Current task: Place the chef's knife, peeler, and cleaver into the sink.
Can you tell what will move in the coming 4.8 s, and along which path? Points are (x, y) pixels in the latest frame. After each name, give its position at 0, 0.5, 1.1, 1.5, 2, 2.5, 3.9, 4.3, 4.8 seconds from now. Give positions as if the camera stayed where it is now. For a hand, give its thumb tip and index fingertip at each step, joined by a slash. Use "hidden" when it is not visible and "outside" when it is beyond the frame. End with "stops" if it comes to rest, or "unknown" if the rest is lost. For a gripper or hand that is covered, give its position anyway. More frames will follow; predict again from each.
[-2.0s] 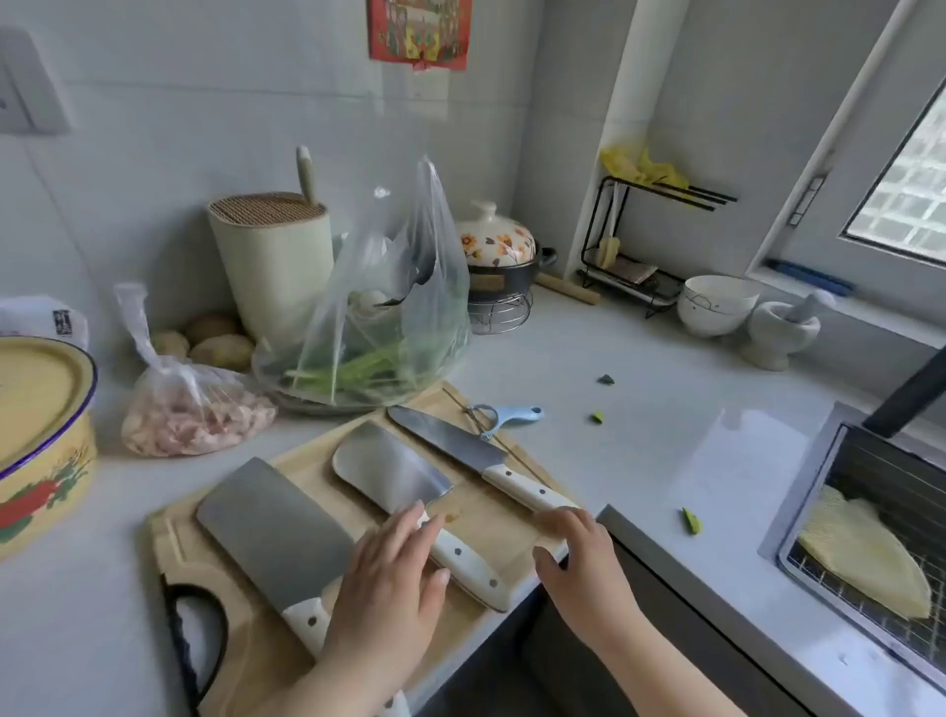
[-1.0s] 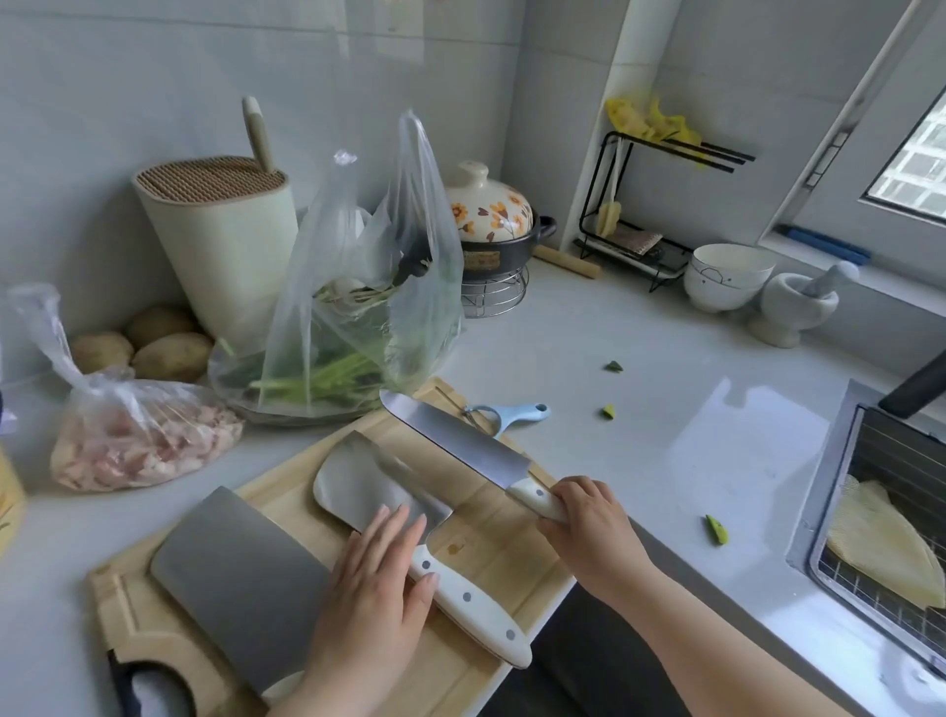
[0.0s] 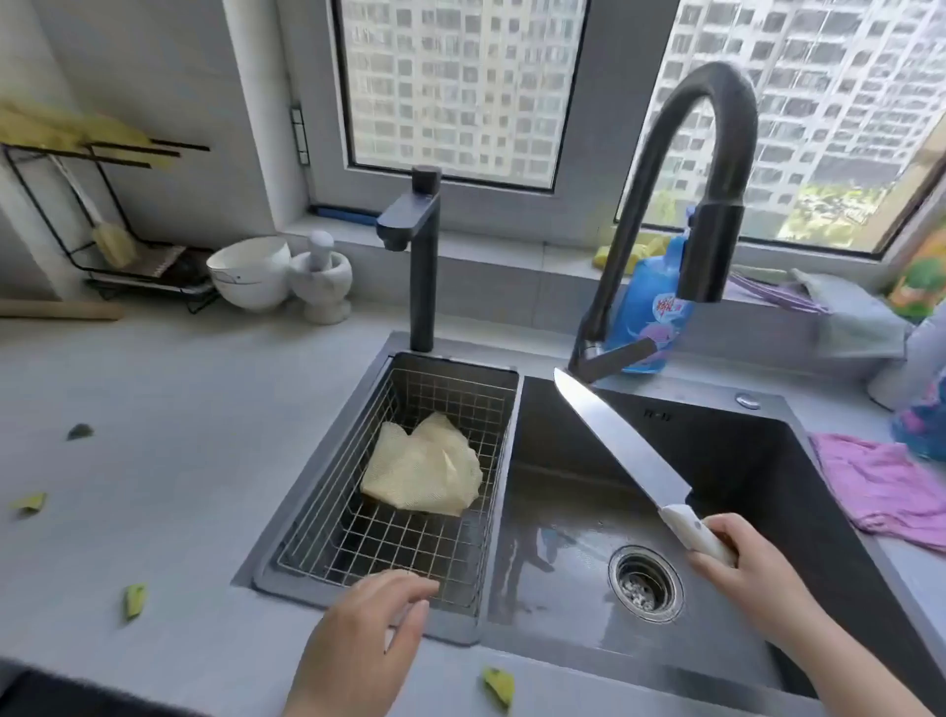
white-handled chef's knife: (647, 467) (621, 514) (585, 498) stops
light blue peeler: outside outside outside outside outside outside outside (239, 461) (647, 500)
left hand: (428, 610)/(454, 587) (555, 507)/(514, 463) (520, 509)/(490, 501) (523, 505)/(496, 493) (520, 549)/(509, 512) outside outside (116, 599)/(145, 596) (523, 540)/(527, 539)
right hand: (682, 560)/(690, 547) (666, 548)/(664, 535) (627, 519)/(618, 511) (625, 507)/(618, 501) (600, 473)/(594, 470) (247, 499)/(236, 505) outside (231, 484)/(229, 468) (648, 520)/(649, 512)

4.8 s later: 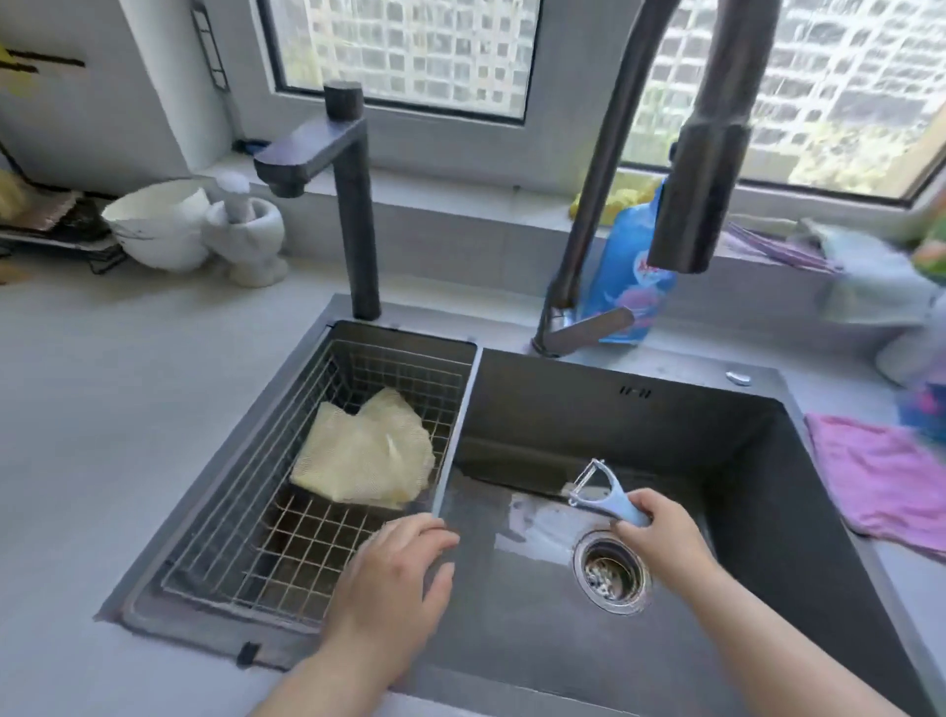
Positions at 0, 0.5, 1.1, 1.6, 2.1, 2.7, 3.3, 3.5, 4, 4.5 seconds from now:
light blue peeler: (613, 501) (693, 541) (687, 536) (685, 536) hidden hidden hidden hidden hidden (682, 545)
small rounded cleaver: outside outside outside outside outside outside outside outside outside (47, 574)
left hand: (448, 569)/(460, 560) (488, 558)/(476, 503) (508, 527)/(484, 509) (503, 526)/(485, 511) (281, 620)/(306, 559) outside unknown
right hand: (613, 525)/(614, 517) (696, 566)/(693, 564) (693, 557)/(694, 558) (698, 551)/(710, 541) (562, 475)/(554, 479) outside outside outside outside outside

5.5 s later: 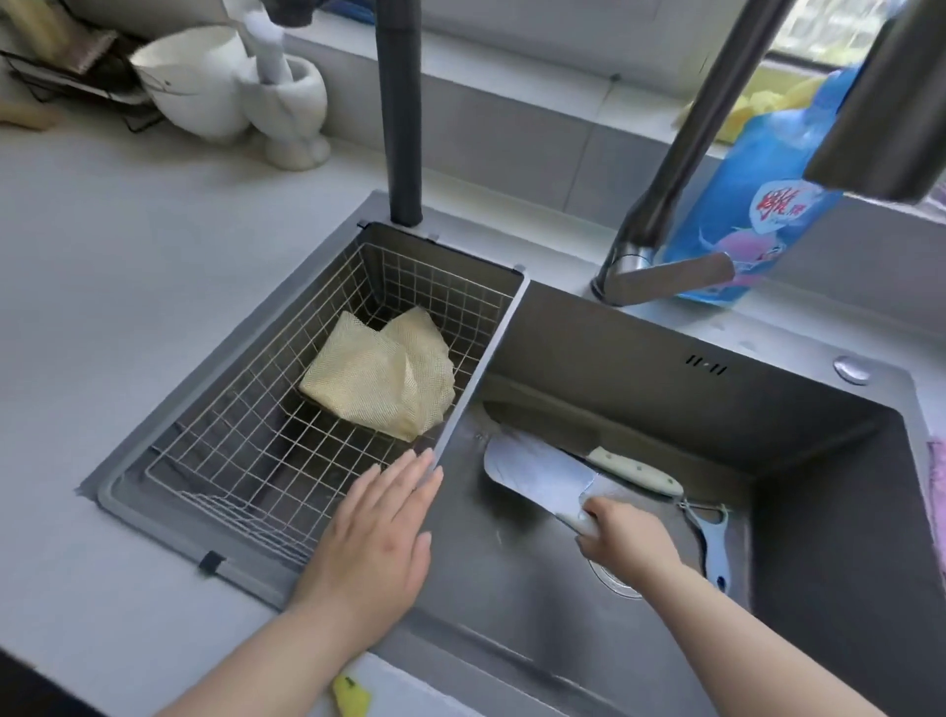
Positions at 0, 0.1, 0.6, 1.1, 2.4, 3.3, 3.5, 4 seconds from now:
small rounded cleaver: (554, 488) (542, 482) (530, 471) (529, 470) hidden hidden hidden hidden
left hand: (421, 530)/(431, 469) (421, 530)/(429, 467) (422, 533)/(429, 466) (433, 498)/(430, 466) unknown
right hand: (585, 530)/(596, 529) (566, 525)/(571, 515) (561, 506)/(560, 483) (569, 503)/(565, 485) outside outside outside outside

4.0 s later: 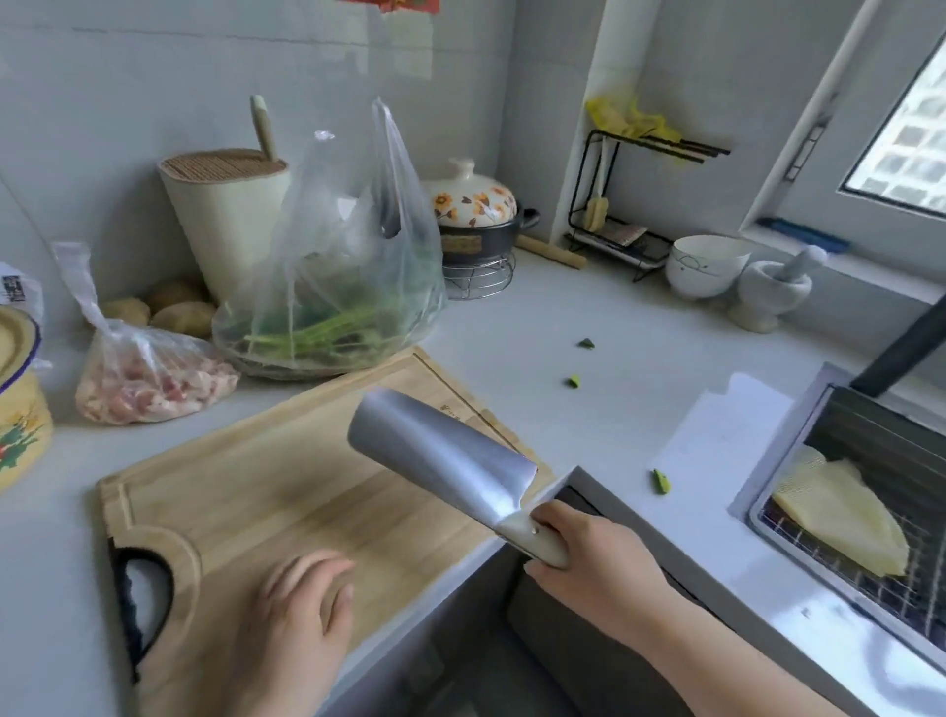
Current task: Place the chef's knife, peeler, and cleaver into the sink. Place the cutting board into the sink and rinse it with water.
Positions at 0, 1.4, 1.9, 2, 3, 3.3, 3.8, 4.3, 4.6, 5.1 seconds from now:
large rectangular cleaver: (466, 473) outside outside outside outside outside hidden hidden hidden hidden
wooden cutting board: (318, 517) (318, 517) (318, 517) (318, 517) (318, 517) (318, 517) (318, 517) (335, 499) (358, 520) (367, 560)
left hand: (342, 579)/(356, 562) outside outside outside outside outside (480, 533)/(496, 497) (254, 537)/(208, 532) (266, 536)/(220, 486) (196, 541)/(177, 523)
right hand: (525, 540)/(516, 506) outside outside outside outside outside (680, 509)/(677, 503) (519, 450)/(521, 433) (543, 486)/(546, 486) (519, 504)/(519, 551)

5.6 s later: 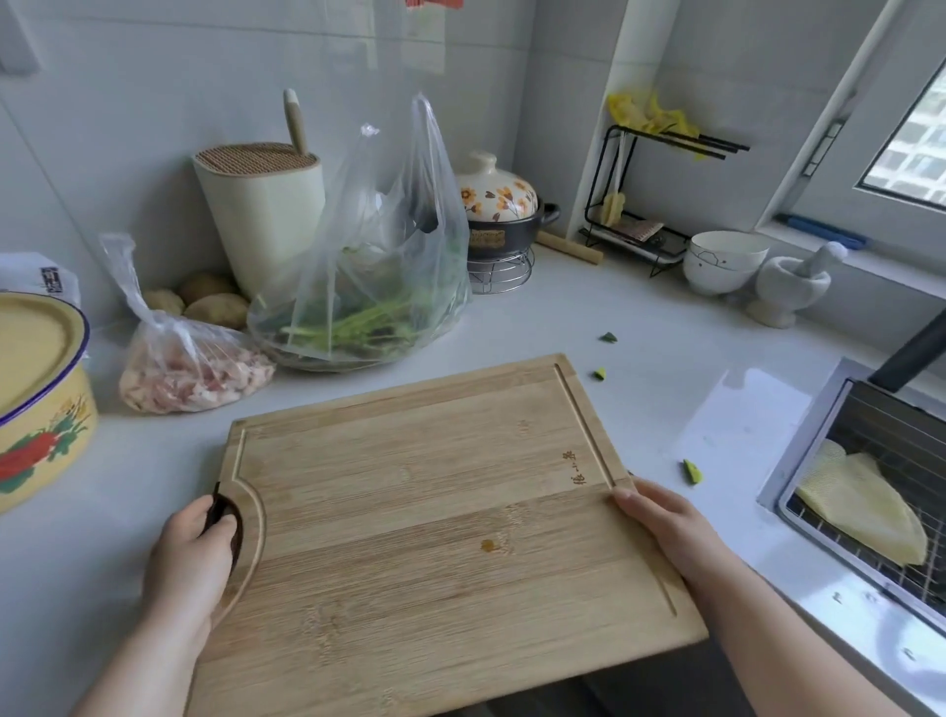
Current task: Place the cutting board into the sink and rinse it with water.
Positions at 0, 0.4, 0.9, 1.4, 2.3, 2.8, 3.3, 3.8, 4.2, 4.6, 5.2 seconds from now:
wooden cutting board: (436, 535) (675, 517) outside outside outside outside outside outside outside outside outside
left hand: (226, 516)/(216, 491) (444, 434)/(424, 403) (912, 524)/(877, 496) outside outside outside outside outside outside outside outside
right hand: (608, 489)/(589, 493) (880, 512)/(864, 504) outside unknown

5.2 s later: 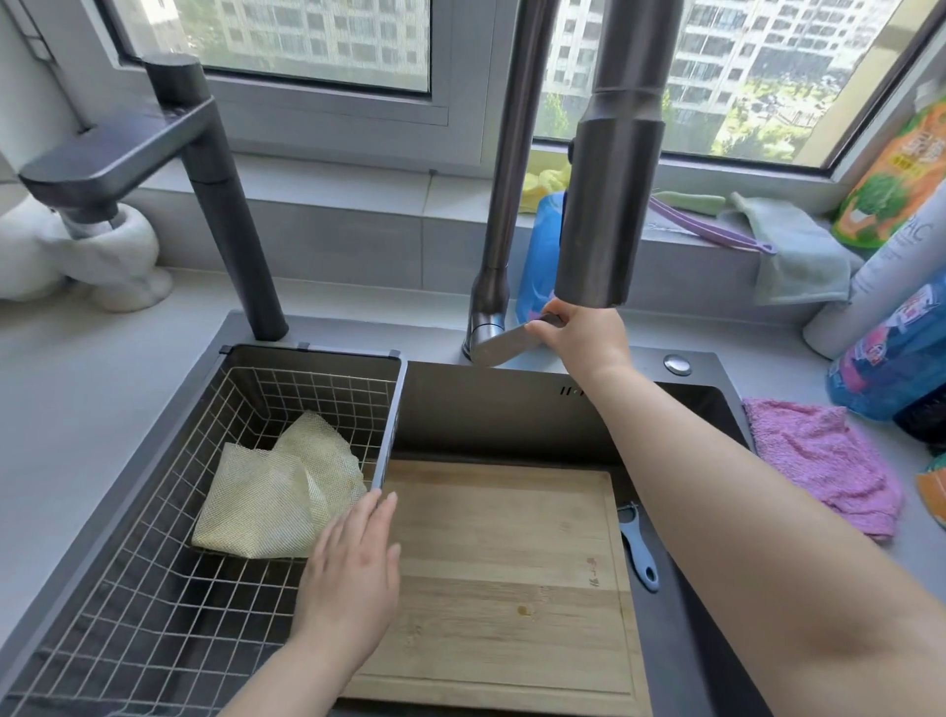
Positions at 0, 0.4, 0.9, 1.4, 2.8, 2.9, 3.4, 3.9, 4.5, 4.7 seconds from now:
wooden cutting board: (480, 584) (480, 584) (480, 584) (480, 584) (485, 577) (484, 579) (485, 583) (522, 566) (510, 553) (541, 553)
left hand: (392, 536)/(388, 491) (395, 574)/(396, 507) (385, 519)/(395, 480) (388, 517)/(393, 476) (391, 524)/(387, 486) (389, 527)/(387, 490) (390, 527)/(388, 488) (490, 546)/(476, 489) (564, 531)/(515, 481) (501, 504)/(470, 479)
right hand: (526, 316)/(539, 311) (524, 321)/(536, 322) (524, 322)/(537, 323) (526, 324)/(536, 328) (621, 591)/(627, 596) (611, 589)/(616, 595) (607, 591)/(609, 604) (637, 548)/(619, 546) (598, 549)/(589, 546) (630, 538)/(623, 543)

